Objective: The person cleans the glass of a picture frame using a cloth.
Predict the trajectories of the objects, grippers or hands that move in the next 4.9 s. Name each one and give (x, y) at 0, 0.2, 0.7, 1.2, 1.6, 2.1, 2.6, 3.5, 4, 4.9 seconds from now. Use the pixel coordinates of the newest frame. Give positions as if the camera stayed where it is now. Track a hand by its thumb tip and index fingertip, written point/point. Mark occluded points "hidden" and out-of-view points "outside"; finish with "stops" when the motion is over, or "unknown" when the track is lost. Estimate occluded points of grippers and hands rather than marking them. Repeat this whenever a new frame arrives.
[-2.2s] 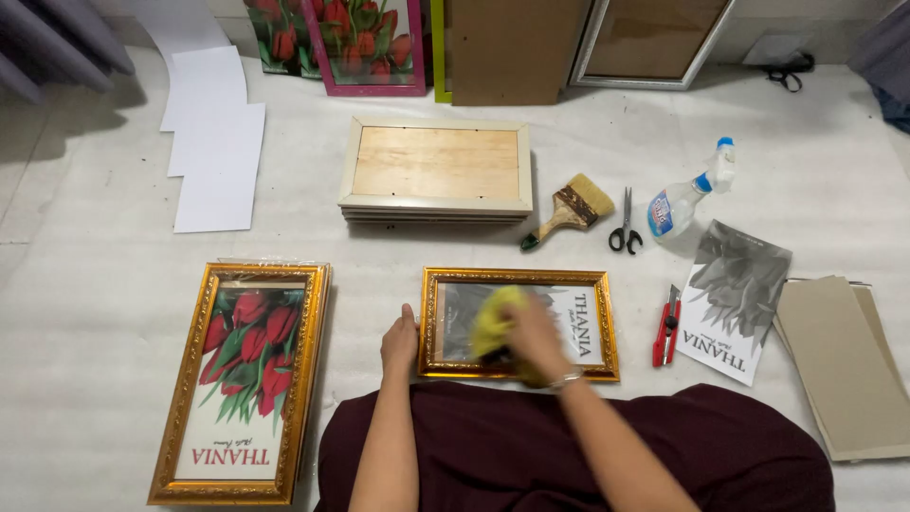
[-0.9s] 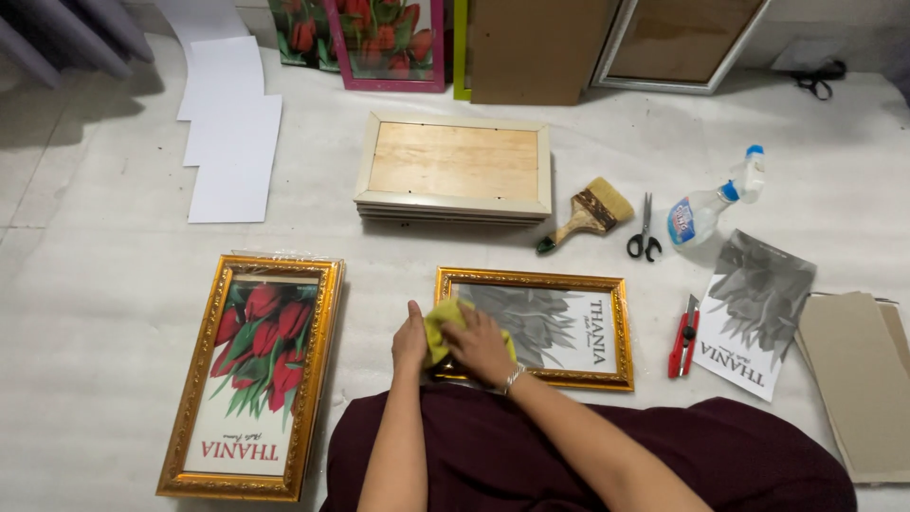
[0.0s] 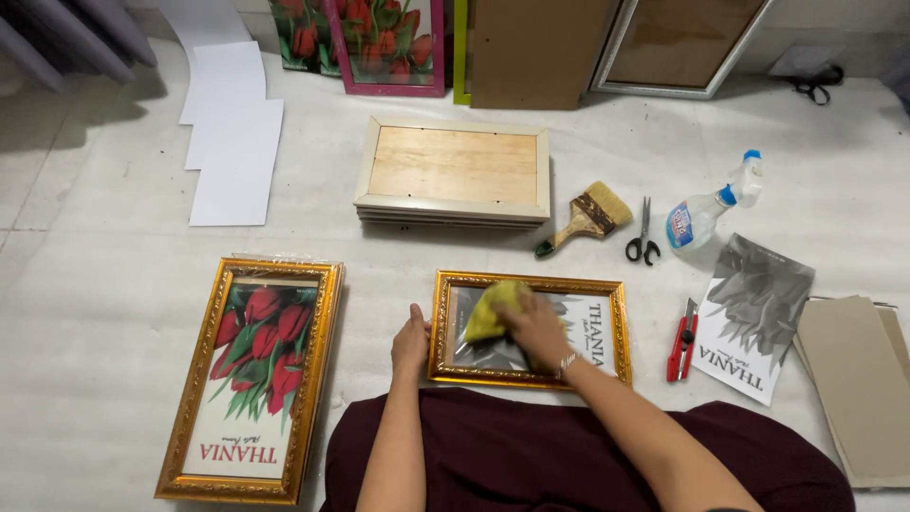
yellow cleaning cloth: (496, 313) (515, 284) (509, 355) (525, 300) (554, 336) (573, 350) (589, 290) (587, 281) (522, 364) (492, 361)
right hand: (499, 318)/(496, 310) (509, 287)/(509, 270) (515, 365)/(504, 352) (530, 306)/(530, 293) (559, 337)/(553, 327) (577, 349)/(571, 338) (598, 289)/(588, 276) (583, 279)/(589, 263) (533, 377)/(521, 363) (498, 366)/(487, 358)

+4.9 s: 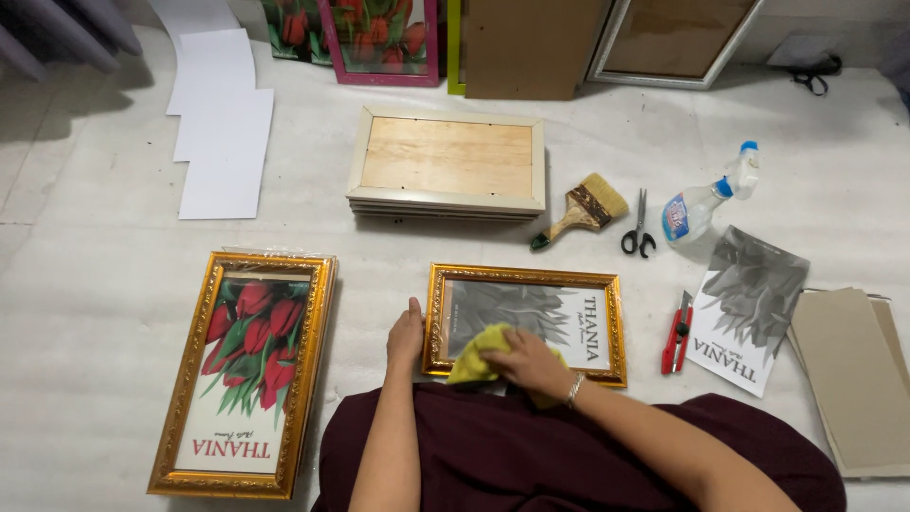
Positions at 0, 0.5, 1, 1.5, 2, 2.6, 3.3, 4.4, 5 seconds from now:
yellow cleaning cloth: (488, 357) (475, 312) (466, 297) (448, 356) (456, 275) (445, 338) (502, 281) (446, 307) (585, 290)
right hand: (494, 363)/(483, 354) (479, 314)/(470, 301) (473, 304)/(462, 289) (453, 384)/(433, 366) (453, 275)/(449, 259) (451, 349)/(439, 339) (504, 283)/(495, 263) (447, 314)/(433, 295) (588, 295)/(588, 271)

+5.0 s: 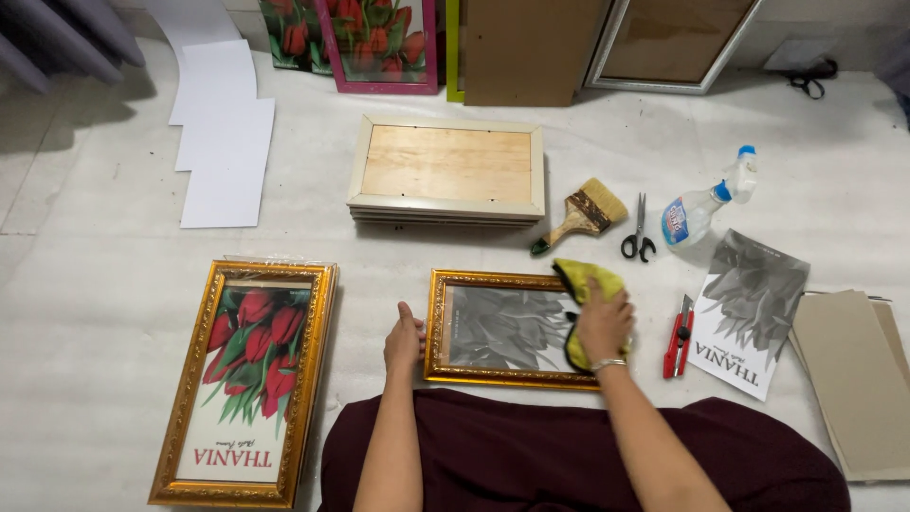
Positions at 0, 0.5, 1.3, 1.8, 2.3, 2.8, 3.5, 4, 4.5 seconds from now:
yellow cleaning cloth: (587, 294) (445, 327) (484, 321) (520, 350) (498, 357) (487, 358) (458, 339) (515, 302) (505, 299)
right hand: (590, 299)/(591, 275) (439, 346)/(427, 322) (477, 329)/(476, 309) (532, 355)/(516, 339) (504, 363)/(499, 351) (494, 364)/(482, 346) (462, 349)/(451, 326) (520, 309)/(506, 296) (504, 304)/(493, 284)

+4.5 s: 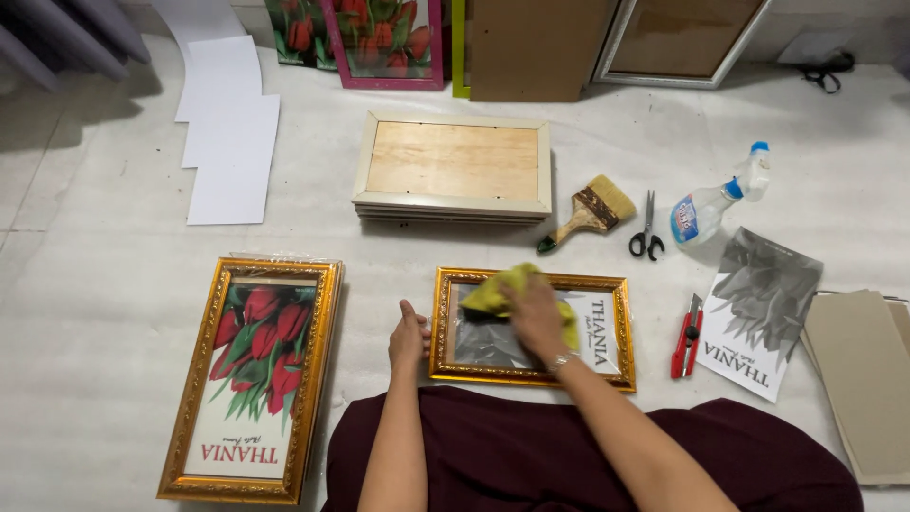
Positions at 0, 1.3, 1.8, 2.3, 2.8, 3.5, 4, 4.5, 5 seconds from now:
yellow cleaning cloth: (510, 296) (479, 292) (500, 292) (607, 299) (467, 311) (583, 309) (461, 330) (541, 344) (538, 349)
right hand: (510, 300)/(498, 280) (468, 303)/(459, 280) (498, 306)/(488, 291) (605, 307)/(602, 283) (452, 321)/(456, 284) (569, 320)/(570, 300) (438, 347)/(442, 312) (537, 357)/(527, 336) (537, 364)/(534, 345)

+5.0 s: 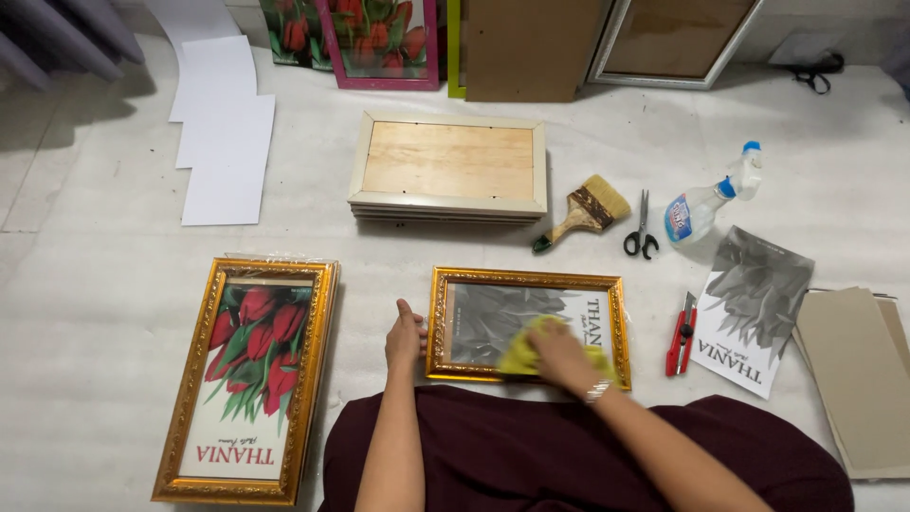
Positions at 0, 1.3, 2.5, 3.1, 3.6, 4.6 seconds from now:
yellow cleaning cloth: (536, 348) (458, 312) (491, 296) (566, 312) (475, 323) (477, 351)
right hand: (535, 363)/(532, 344) (443, 317)/(441, 297) (471, 301)/(476, 272) (559, 316)/(555, 298) (459, 329)/(462, 305) (466, 358)/(459, 334)

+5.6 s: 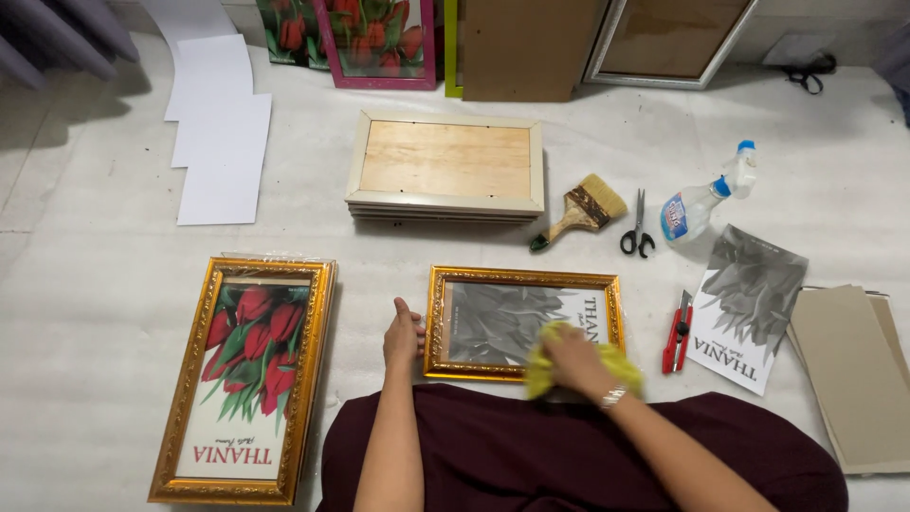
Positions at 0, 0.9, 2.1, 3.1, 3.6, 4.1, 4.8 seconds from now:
yellow cleaning cloth: (563, 361) (578, 309) (562, 303) (479, 316) (574, 322) (472, 343) (520, 345)
right hand: (556, 366)/(549, 352) (571, 308)/(578, 285) (549, 300)/(546, 278) (454, 327)/(448, 303) (554, 310)/(562, 290) (445, 358)/(436, 333) (488, 346)/(495, 319)

